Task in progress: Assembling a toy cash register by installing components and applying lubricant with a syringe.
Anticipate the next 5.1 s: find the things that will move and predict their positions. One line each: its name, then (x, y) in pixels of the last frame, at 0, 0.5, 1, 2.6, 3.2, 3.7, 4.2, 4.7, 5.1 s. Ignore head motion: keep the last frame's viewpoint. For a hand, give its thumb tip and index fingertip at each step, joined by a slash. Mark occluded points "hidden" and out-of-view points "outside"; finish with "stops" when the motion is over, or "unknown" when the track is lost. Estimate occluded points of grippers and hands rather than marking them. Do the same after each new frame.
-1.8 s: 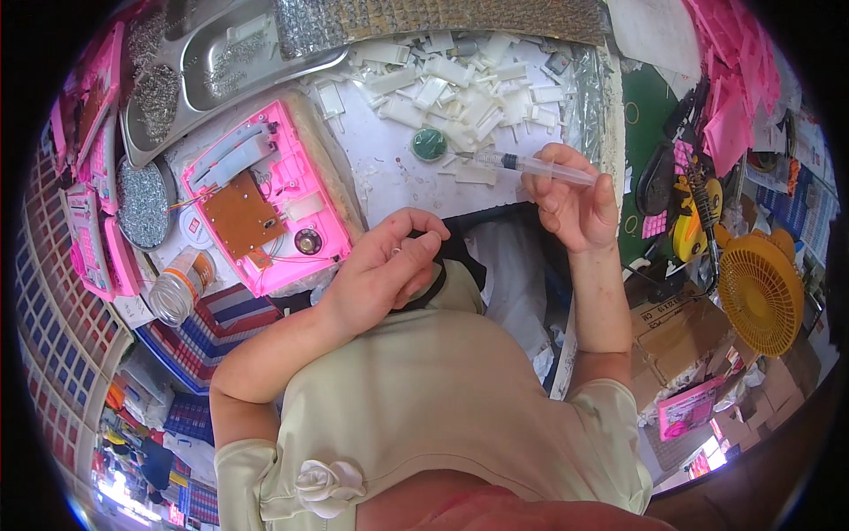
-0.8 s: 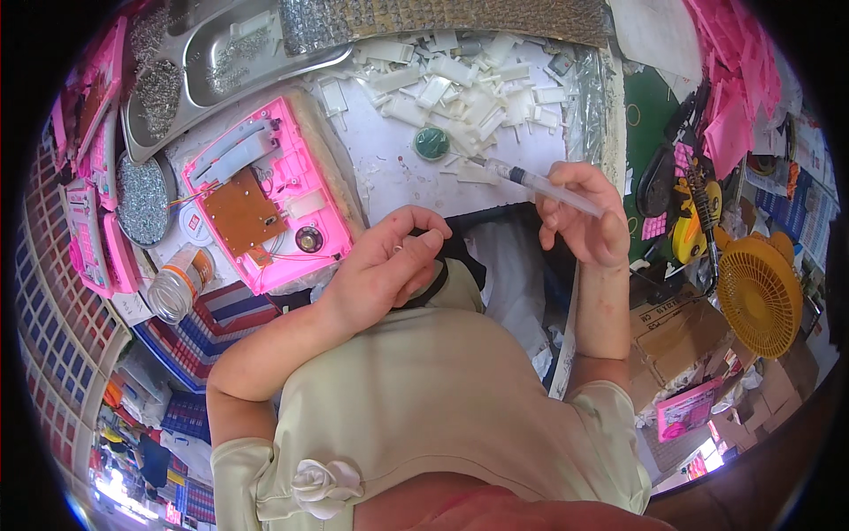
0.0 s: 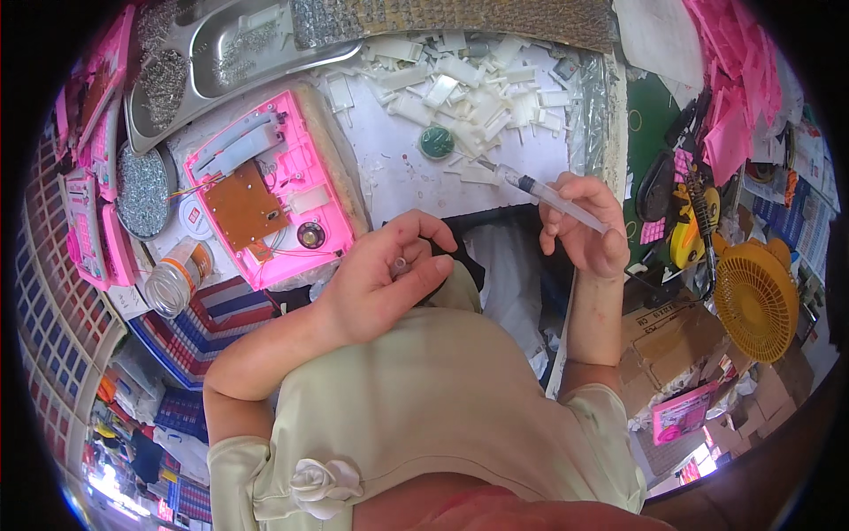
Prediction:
clear plastic syringe with needle: (547, 195) (541, 199) (538, 205) (531, 201) (535, 215) (523, 211) (526, 205) (549, 197) (548, 188)
small clear needle cap: (399, 264) (400, 269) (400, 270) (395, 271) (392, 271) (393, 269) (393, 269) (386, 273) (384, 272)
left hand: (445, 264)/(449, 251) (445, 270)/(448, 256) (446, 274)/(446, 259) (439, 274)/(442, 259) (439, 273)/(439, 260) (440, 272)/(440, 257) (440, 272)/(440, 258) (433, 274)/(434, 260) (429, 274)/(431, 258)
right hand: (622, 240)/(556, 183) (606, 252)/(553, 194) (598, 267)/(547, 201) (577, 265)/(539, 197) (576, 295)/(541, 212) (559, 276)/(524, 203) (546, 270)/(527, 195) (511, 179)/(519, 171) (516, 173)/(519, 167)

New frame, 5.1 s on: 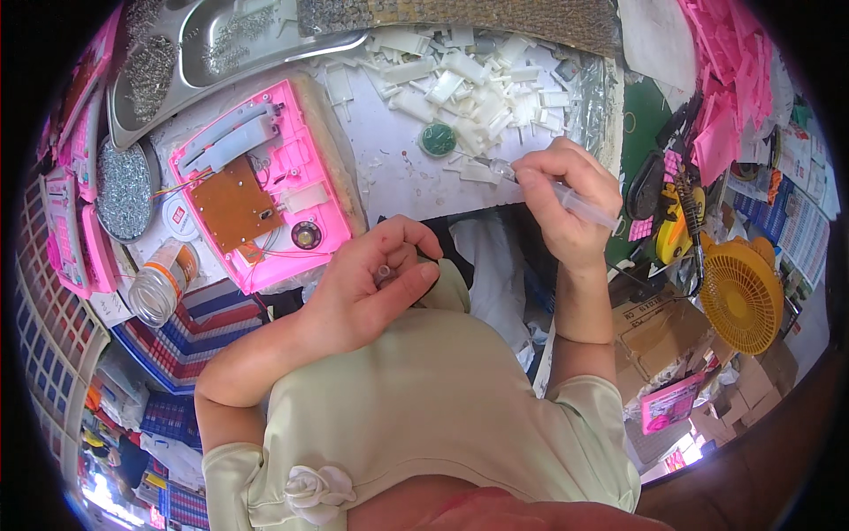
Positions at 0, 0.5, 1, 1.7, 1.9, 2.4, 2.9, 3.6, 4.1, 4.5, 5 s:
clear plastic syringe with needle: (552, 190) (536, 205) (549, 189) (540, 211) (531, 214) (525, 210) (530, 215) (545, 203) (551, 185) stops
right hand: (521, 173)/(524, 167) (496, 176)/(508, 172) (505, 167)/(515, 160) (498, 187)/(512, 181) (491, 184)/(502, 176) (490, 184)/(499, 176) (491, 186)/(501, 178) (495, 178)/(508, 171) (500, 167)/(510, 161) (511, 170)/(522, 164) (504, 174)/(516, 168)

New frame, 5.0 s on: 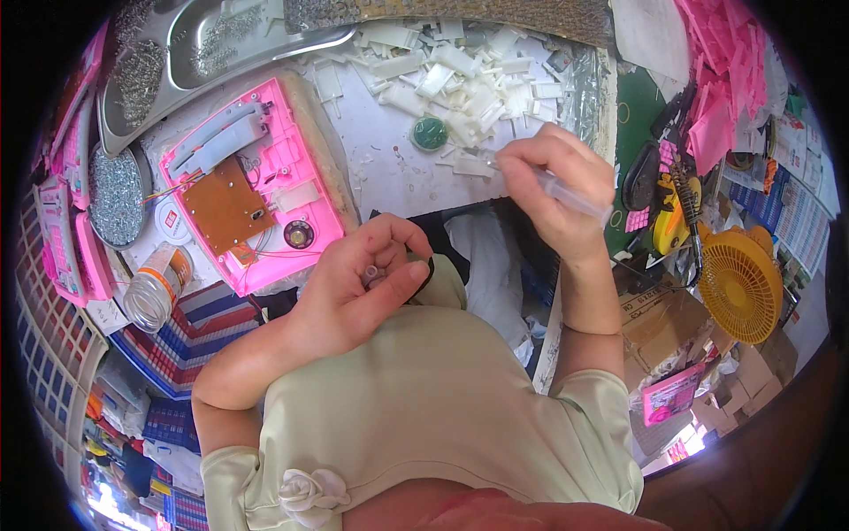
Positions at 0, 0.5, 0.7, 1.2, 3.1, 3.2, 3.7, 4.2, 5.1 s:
clear plastic syringe with needle: (547, 183) (549, 185) (532, 193) (545, 156) (547, 158) (544, 158) (557, 181) (548, 174) (531, 164)
right hand: (498, 166)/(510, 160) (498, 163)/(509, 157) (488, 167)/(498, 160) (500, 143)/(505, 139) (519, 141)/(515, 138) (514, 141)/(512, 137) (527, 162)/(528, 158) (524, 152)/(518, 153) (600, 165)/(511, 140)

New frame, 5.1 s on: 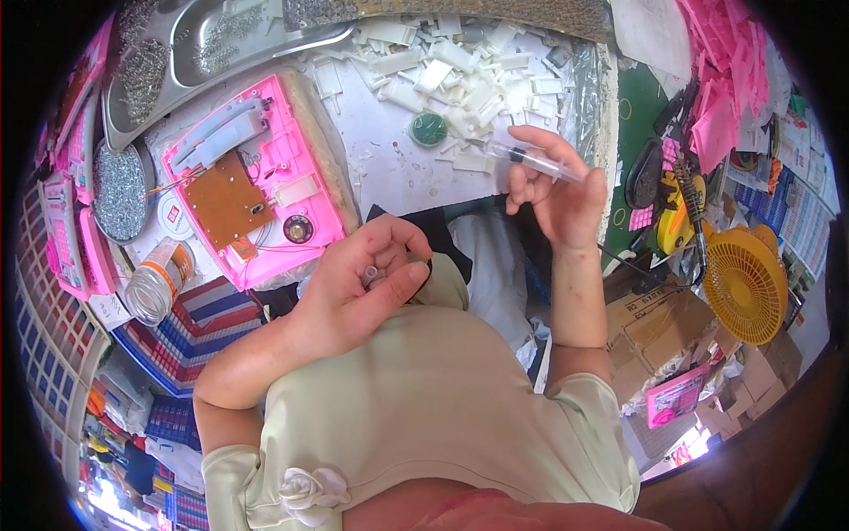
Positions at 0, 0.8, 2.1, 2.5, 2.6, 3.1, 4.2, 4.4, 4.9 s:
clear plastic syringe with needle: (531, 159) (520, 159) (511, 161) (510, 161) (510, 161) (509, 161) (514, 166) (527, 175) (566, 186)
small clear needle cap: (370, 273) (371, 274) (373, 274) (373, 273) (373, 273) (374, 272) (373, 274) (371, 274) (332, 297)
left hand: (420, 272)/(421, 256) (421, 272)/(422, 257) (424, 272)/(423, 257) (422, 273)/(424, 257) (422, 274)/(423, 258) (423, 271)/(424, 258) (422, 274)/(423, 258) (421, 274)/(422, 258) (373, 298)/(377, 280)
right hand: (599, 159)/(510, 135) (605, 169)/(521, 143) (574, 163)/(527, 147) unknown

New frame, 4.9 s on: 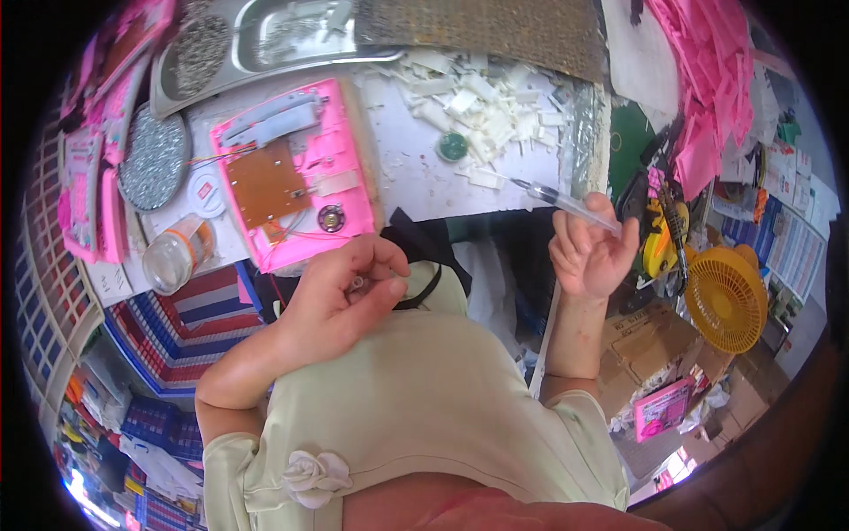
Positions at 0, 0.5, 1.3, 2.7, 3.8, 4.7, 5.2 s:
clear plastic syringe with needle: (564, 202) (246, 239) (138, 251) (139, 257) hidden (134, 255) (133, 256)
small clear needle cap: (357, 283) (194, 362) hidden (142, 280) (153, 270) stops
left hand: (396, 286)/(400, 271) (208, 335)/(201, 323) (172, 263)/(159, 239) (160, 252)/(153, 243) (169, 253)/(154, 239) (162, 246)/(153, 237) (164, 247)/(154, 236)
right hand: (639, 220)/(589, 198) (324, 199)/(259, 221) (133, 280)/(145, 239) (123, 276)/(127, 258) (138, 280)/(134, 258) (132, 264)/(133, 249) (130, 264)/(132, 249)

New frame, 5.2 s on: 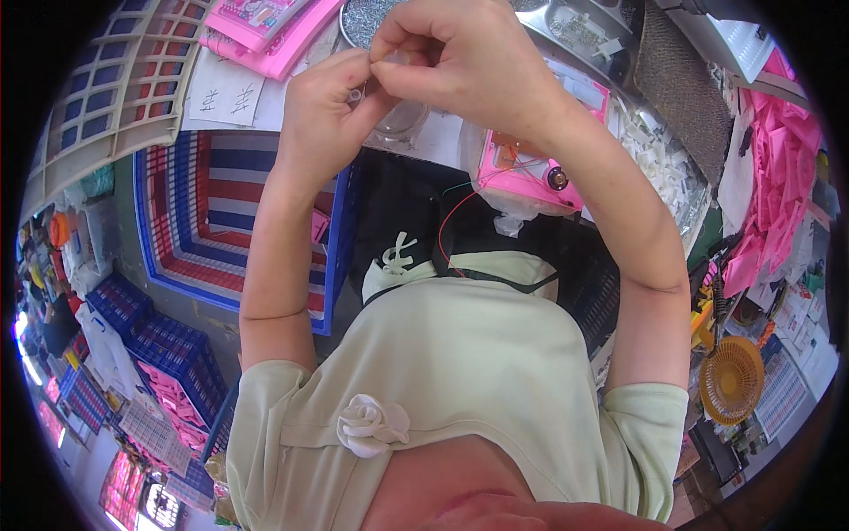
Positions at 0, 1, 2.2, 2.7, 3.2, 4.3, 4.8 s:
right hand: (390, 64)/(396, 56) (391, 60)/(394, 49) (384, 60)/(383, 45) (376, 58)/(379, 42) (376, 57)/(383, 40) (370, 55)/(380, 31) (368, 52)/(379, 31)

